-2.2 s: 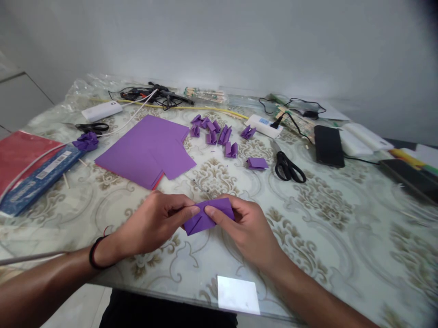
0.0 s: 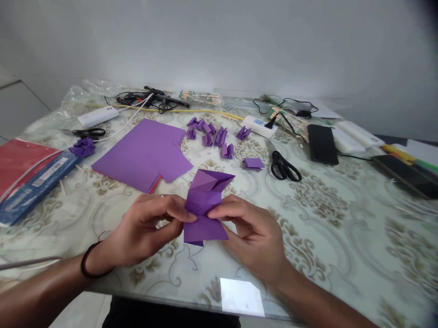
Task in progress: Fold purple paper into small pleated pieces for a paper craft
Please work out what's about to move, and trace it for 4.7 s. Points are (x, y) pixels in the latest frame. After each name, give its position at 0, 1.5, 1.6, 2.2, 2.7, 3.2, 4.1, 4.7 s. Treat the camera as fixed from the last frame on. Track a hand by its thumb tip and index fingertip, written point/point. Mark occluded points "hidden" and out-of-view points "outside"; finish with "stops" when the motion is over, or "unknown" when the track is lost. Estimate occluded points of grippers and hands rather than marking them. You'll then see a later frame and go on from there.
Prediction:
small folded purple paper: (205, 207) (199, 196) (196, 205) (200, 197) (200, 199) (201, 195) (202, 204) (187, 203)
left hand: (188, 218)/(193, 227) (193, 207)/(183, 191) (193, 207)/(182, 188) (196, 208)/(188, 222) (193, 209)/(179, 228) (200, 213)/(195, 224) (197, 213)/(184, 233) (197, 213)/(164, 231)
right hand: (212, 221)/(206, 219) (203, 210)/(207, 192) (201, 209)/(202, 200) (201, 212)/(211, 221) (199, 212)/(215, 227) (200, 209)/(212, 223) (197, 214)/(210, 229) (201, 212)/(206, 222)

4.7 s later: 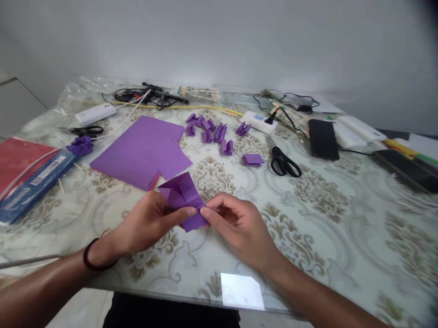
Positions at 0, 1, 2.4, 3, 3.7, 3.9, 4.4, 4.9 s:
small folded purple paper: (185, 200) (184, 207) (195, 199) (195, 200) (195, 201) (193, 205) (195, 211) (194, 212)
left hand: (196, 210)/(163, 228) (193, 220)/(194, 228) (193, 210)/(193, 202) (191, 213)/(190, 211) (192, 206)/(190, 208) (187, 210)/(186, 205) (187, 209)/(192, 191) (185, 209)/(194, 197)
right hand: (199, 209)/(204, 218) (207, 205)/(210, 182) (198, 212)/(201, 206) (200, 212)/(199, 216) (211, 209)/(203, 216) (208, 207)/(202, 188) (198, 216)/(193, 208) (206, 209)/(202, 214)

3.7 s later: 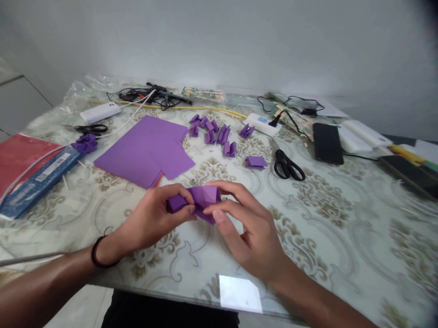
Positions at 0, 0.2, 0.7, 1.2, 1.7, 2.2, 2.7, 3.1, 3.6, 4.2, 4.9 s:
small folded purple paper: (198, 201) (196, 205) (198, 211) (196, 212) (196, 219) (195, 210) (208, 206) (215, 207) (217, 221) (221, 232) (216, 239)
left hand: (195, 207)/(193, 208) (189, 210)/(189, 206) (189, 209)/(195, 191) (188, 209)/(197, 197) (188, 211)/(196, 208) (184, 197)/(194, 191) (196, 212)/(201, 197) (191, 209)/(206, 202) (195, 227)/(204, 212) (205, 233)/(215, 204) (209, 239)/(220, 216)
right hand: (215, 210)/(206, 216) (212, 207)/(206, 189) (201, 216)/(196, 208) (209, 210)/(205, 214) (203, 216)/(200, 216) (193, 229)/(196, 194) (210, 199)/(210, 191) (206, 202)/(208, 201) (215, 213)/(209, 201) (217, 213)/(217, 209) (211, 217)/(207, 220)

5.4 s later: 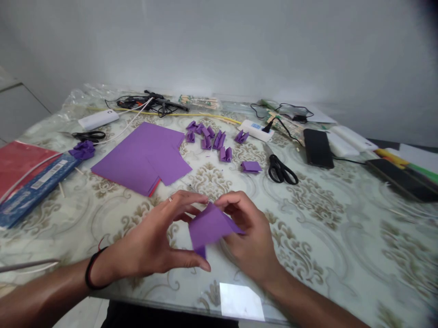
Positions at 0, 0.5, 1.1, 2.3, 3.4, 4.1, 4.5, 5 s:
small folded purple paper: (210, 228) (209, 224) (213, 252) (215, 241) (219, 247) (214, 245) (211, 245) (215, 238)
left hand: (212, 277)/(215, 201) (190, 223)/(204, 216) (190, 244)/(199, 237) (209, 246)/(211, 223) (207, 234)/(208, 229) (201, 226)/(204, 229) (204, 240)/(202, 234) (204, 240)/(205, 210)
right hand: (214, 218)/(214, 209) (203, 215)/(203, 208) (204, 235)/(214, 227) (205, 228)/(208, 223) (200, 231)/(198, 223) (201, 227)/(209, 219) (203, 228)/(202, 210) (206, 223)/(212, 210)

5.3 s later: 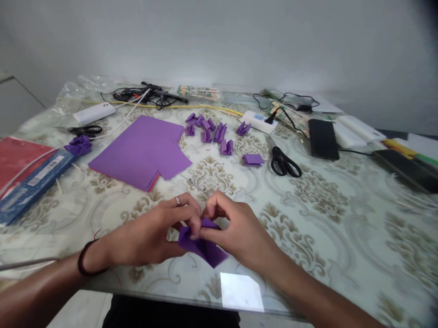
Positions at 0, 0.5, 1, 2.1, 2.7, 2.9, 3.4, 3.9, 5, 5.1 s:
small folded purple paper: (203, 243) (199, 213) (198, 209) (206, 203) (212, 215) (216, 213) (209, 206) (203, 203) (207, 199) (211, 200)
left hand: (191, 242)/(200, 241) (181, 214)/(187, 215) (180, 211)/(185, 212) (192, 216)/(200, 186) (199, 236)/(209, 206) (201, 237)/(215, 206) (200, 223)/(210, 199) (193, 210)/(196, 196) (196, 222)/(206, 190) (195, 219)/(205, 186)
right hand: (196, 227)/(211, 219) (217, 220)/(197, 222) (200, 225)/(191, 221) (201, 219)/(198, 222) (199, 226)/(204, 222) (201, 222)/(205, 230) (207, 216)/(203, 205) (200, 231)/(205, 196) (218, 207)/(222, 189) (222, 202)/(225, 185)

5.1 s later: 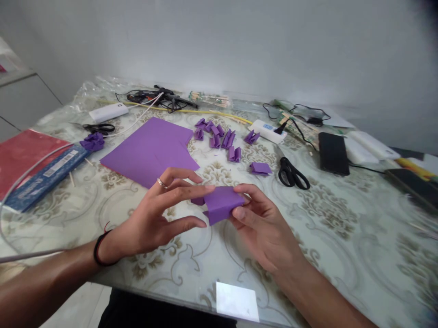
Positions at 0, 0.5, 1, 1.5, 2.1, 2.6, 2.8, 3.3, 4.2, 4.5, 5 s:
small folded purple paper: (222, 204) (212, 213) (208, 219) (198, 237) (200, 238) (204, 221) (207, 220) (207, 218) (203, 208) (200, 211) (202, 214)
left hand: (203, 222)/(217, 190) (194, 214)/(220, 206) unknown
right hand: (233, 207)/(235, 191) (226, 210)/(224, 194) (217, 222)/(212, 193) (212, 248)/(199, 219) (195, 246)/(202, 227) (201, 221)/(209, 228) (203, 217)/(208, 219) (208, 212)/(210, 213) (211, 205)/(214, 205) (208, 208)/(211, 207) (204, 215)/(216, 229)

